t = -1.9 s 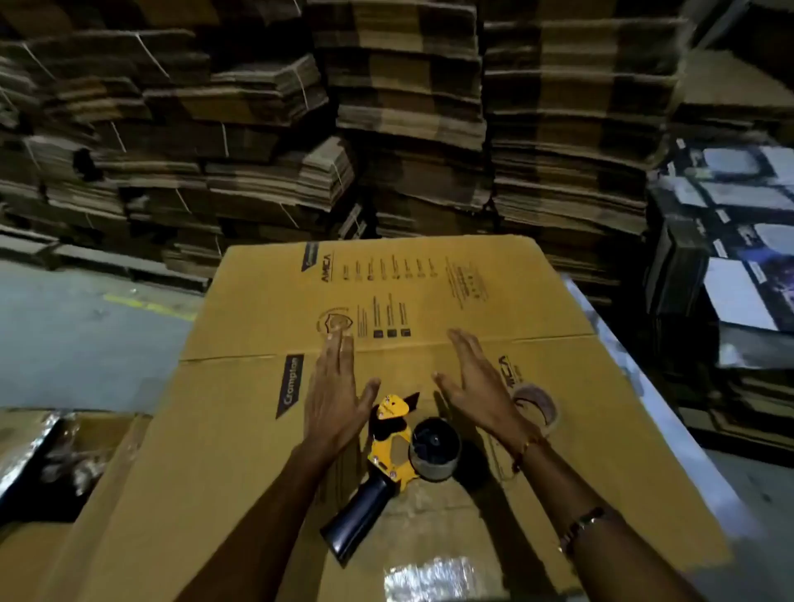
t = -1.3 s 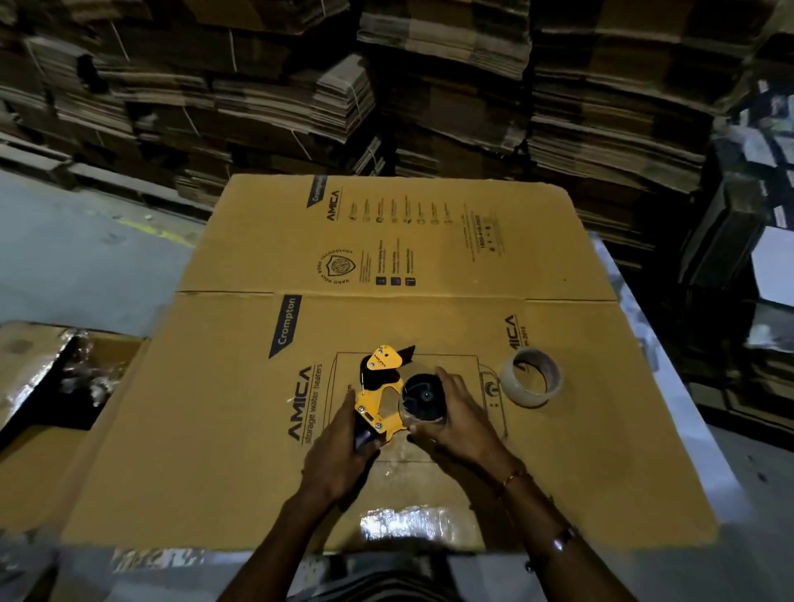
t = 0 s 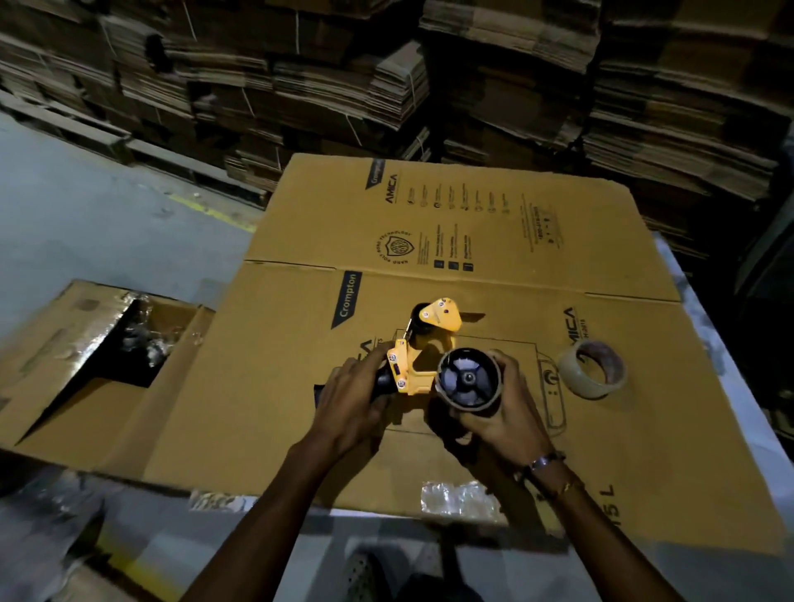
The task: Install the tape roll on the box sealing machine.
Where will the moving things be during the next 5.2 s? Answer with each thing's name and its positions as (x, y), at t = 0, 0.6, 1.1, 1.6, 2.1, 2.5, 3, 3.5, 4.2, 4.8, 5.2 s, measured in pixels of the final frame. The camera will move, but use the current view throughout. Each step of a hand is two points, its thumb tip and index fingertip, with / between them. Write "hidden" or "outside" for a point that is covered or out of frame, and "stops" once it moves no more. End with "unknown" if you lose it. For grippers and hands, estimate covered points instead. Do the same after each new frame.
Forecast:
yellow and black tape dispenser: (416, 367) (414, 366) (430, 397) (427, 439) (432, 461) (433, 452) (431, 446) (429, 441) (426, 443) (432, 451) (432, 446)
nearly empty tape roll: (469, 381) (460, 382) (472, 414) (467, 464) (462, 485) (457, 476) (457, 473) (458, 468) (461, 468) stops
left hand: (388, 392)/(391, 334) (392, 376)/(394, 323) (406, 389)/(406, 336) (399, 413)/(402, 383) (461, 487)/(453, 425) (463, 482)/(447, 408) (465, 480)/(448, 409) (463, 471)/(445, 406) (468, 477)/(448, 413) (462, 479)/(451, 415) (451, 473)/(453, 417)
right hand: (450, 415)/(482, 353) (448, 406)/(476, 342) (462, 415)/(481, 366) (445, 462)/(478, 400) (452, 474)/(469, 407) (445, 467)/(463, 404) (441, 464)/(459, 403) (443, 461)/(463, 409) (446, 454)/(468, 409) (443, 455)/(468, 406) (448, 452)/(469, 398)

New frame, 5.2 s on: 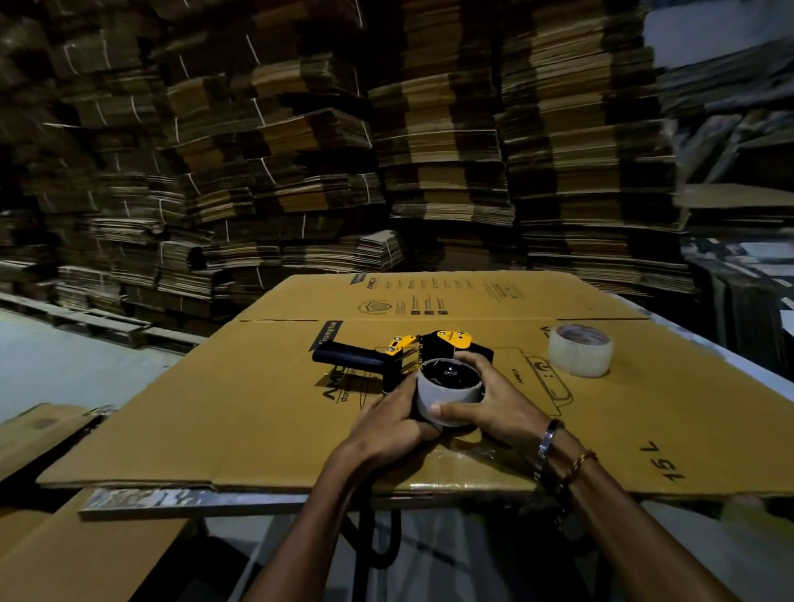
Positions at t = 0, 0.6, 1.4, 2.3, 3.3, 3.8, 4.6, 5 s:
left hand: (442, 429)/(437, 378) (439, 425)/(433, 375) (432, 422)/(432, 371) (466, 443)/(442, 368) (466, 434)/(439, 366) (457, 440)/(437, 367) stops
right hand: (436, 410)/(451, 355) (446, 415)/(447, 357) (440, 420)/(449, 355) (443, 427)/(445, 352) (424, 420)/(448, 356) (435, 425)/(444, 356) (439, 418)/(445, 363) (425, 424)/(447, 362)

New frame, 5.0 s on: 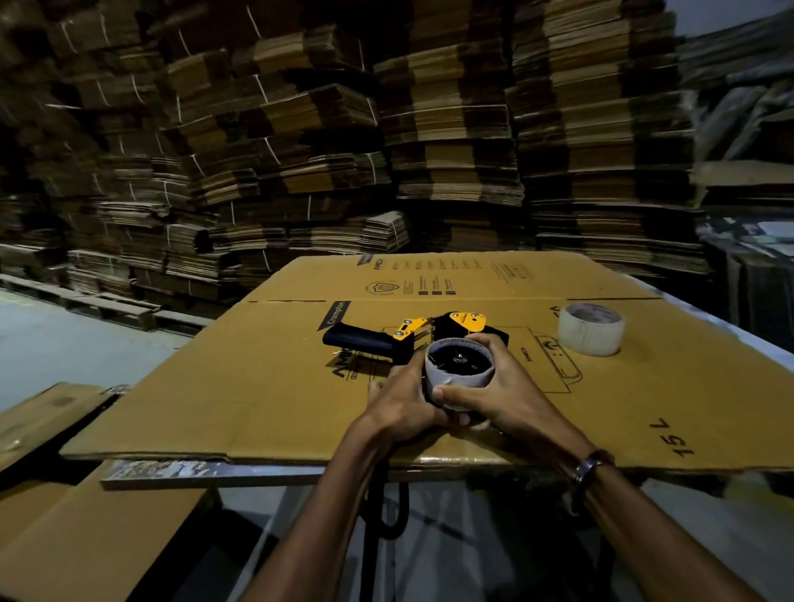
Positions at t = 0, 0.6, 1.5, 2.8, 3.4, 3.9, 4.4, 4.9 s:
nearly empty tape roll: (459, 371) (463, 370) (465, 367) (462, 359) (456, 359) (460, 356) (455, 356) (455, 349)
left hand: (469, 417)/(444, 346) (474, 414)/(449, 346) (479, 422)/(454, 345) (475, 416)/(444, 344) (488, 412)/(449, 346) (480, 413)/(452, 347) (472, 405)/(442, 347) (481, 412)/(445, 347)
right hand: (435, 399)/(457, 339) (442, 391)/(458, 342) (436, 394)/(463, 341) (443, 386)/(461, 335) (435, 389)/(456, 328) (438, 387)/(459, 331) (428, 387)/(464, 330) (439, 381)/(464, 324)

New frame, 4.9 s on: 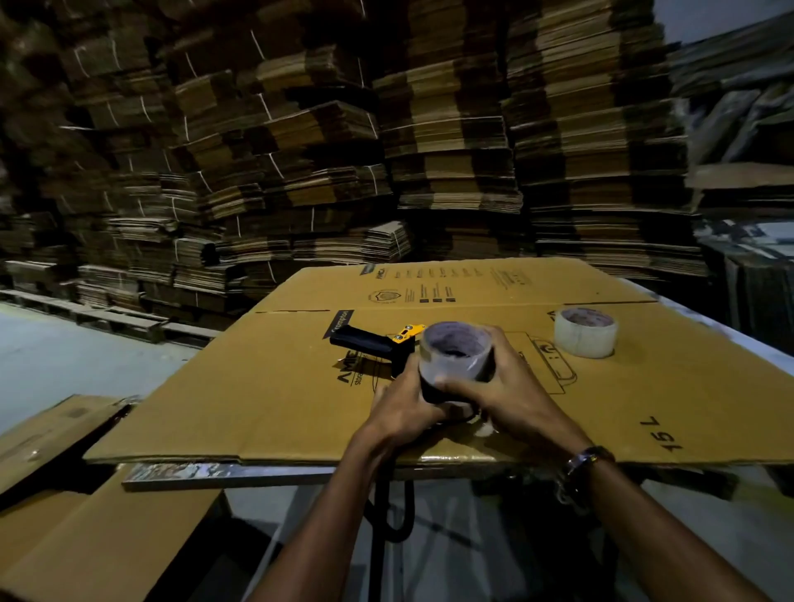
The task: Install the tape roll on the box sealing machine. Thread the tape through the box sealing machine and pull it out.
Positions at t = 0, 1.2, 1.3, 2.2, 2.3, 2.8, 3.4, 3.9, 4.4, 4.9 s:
yellow and black tape dispenser: (408, 346) (423, 346) (423, 344) (427, 324) (426, 323) (433, 317) (429, 323) stops
nearly empty tape roll: (454, 354) (565, 373) (565, 371) (565, 354) stops
full clear tape roll: (584, 333) (584, 333) (584, 333) (577, 330) (576, 330) (589, 315) (506, 328) (484, 340) (491, 352) (489, 351)
left hand: (478, 412)/(444, 352) (480, 401)/(435, 348) (481, 397)/(436, 345) (482, 362)/(440, 318) (478, 360)/(438, 313) (482, 336)/(472, 308) (488, 323)/(480, 297) (482, 331)/(472, 317) (448, 341)/(455, 327) (478, 349)/(452, 321)
right hand: (437, 384)/(461, 330) (529, 393)/(565, 344) (528, 392)/(561, 346) (567, 346)/(598, 313) (560, 342)/(595, 312) (586, 317)/(598, 302) (502, 332)/(527, 291) (500, 340)/(515, 302) (499, 365)/(508, 322) (495, 368)/(515, 323)

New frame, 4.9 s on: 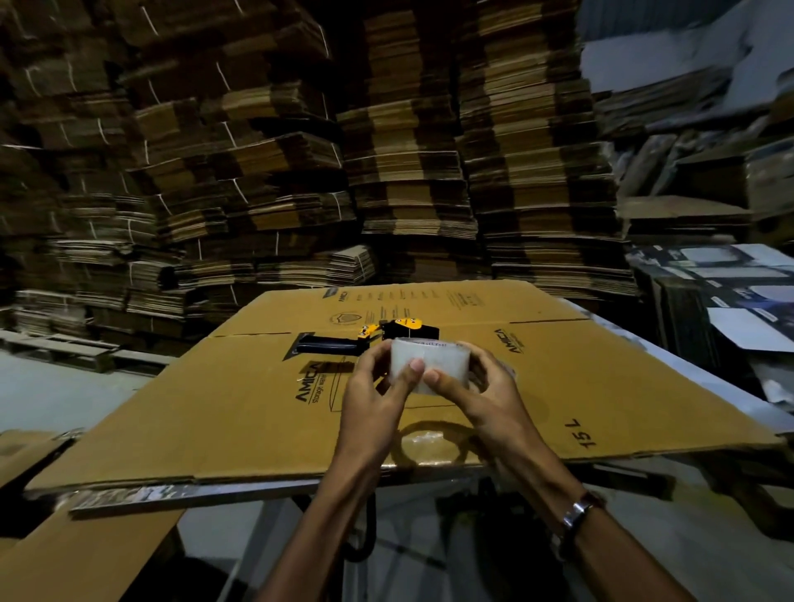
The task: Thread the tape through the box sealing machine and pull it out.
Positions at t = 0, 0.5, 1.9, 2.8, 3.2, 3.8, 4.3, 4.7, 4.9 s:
yellow and black tape dispenser: (375, 341) (375, 341) (372, 359) stops
full clear tape roll: (429, 365) (425, 377) (411, 353) (408, 365) (408, 368) (406, 372) stops
left hand: (417, 362)/(397, 339) (420, 376)/(403, 345) (427, 413)/(408, 368) (419, 413)/(393, 373) (420, 416)/(390, 372) (428, 419)/(397, 359) (422, 415)/(397, 351) stops
right hand: (430, 379)/(452, 340) (429, 405)/(435, 358) (397, 375)/(425, 322) (396, 404)/(412, 335) (400, 407)/(410, 342) (404, 412)/(405, 342) stops

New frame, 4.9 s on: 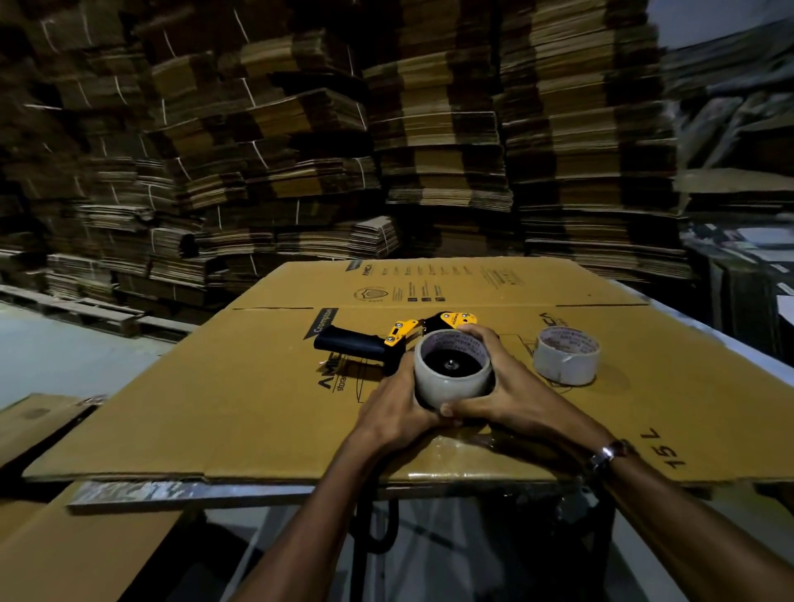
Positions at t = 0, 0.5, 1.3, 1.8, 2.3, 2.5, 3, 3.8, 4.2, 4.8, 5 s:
left hand: (465, 417)/(432, 341) (465, 419)/(432, 338) (464, 424)/(435, 343) (460, 427)/(435, 342) (443, 425)/(436, 345) (442, 424)/(435, 346) (438, 424)/(437, 346) (434, 424)/(435, 348) (439, 434)/(435, 349) (444, 434)/(433, 351) (450, 417)/(439, 349)

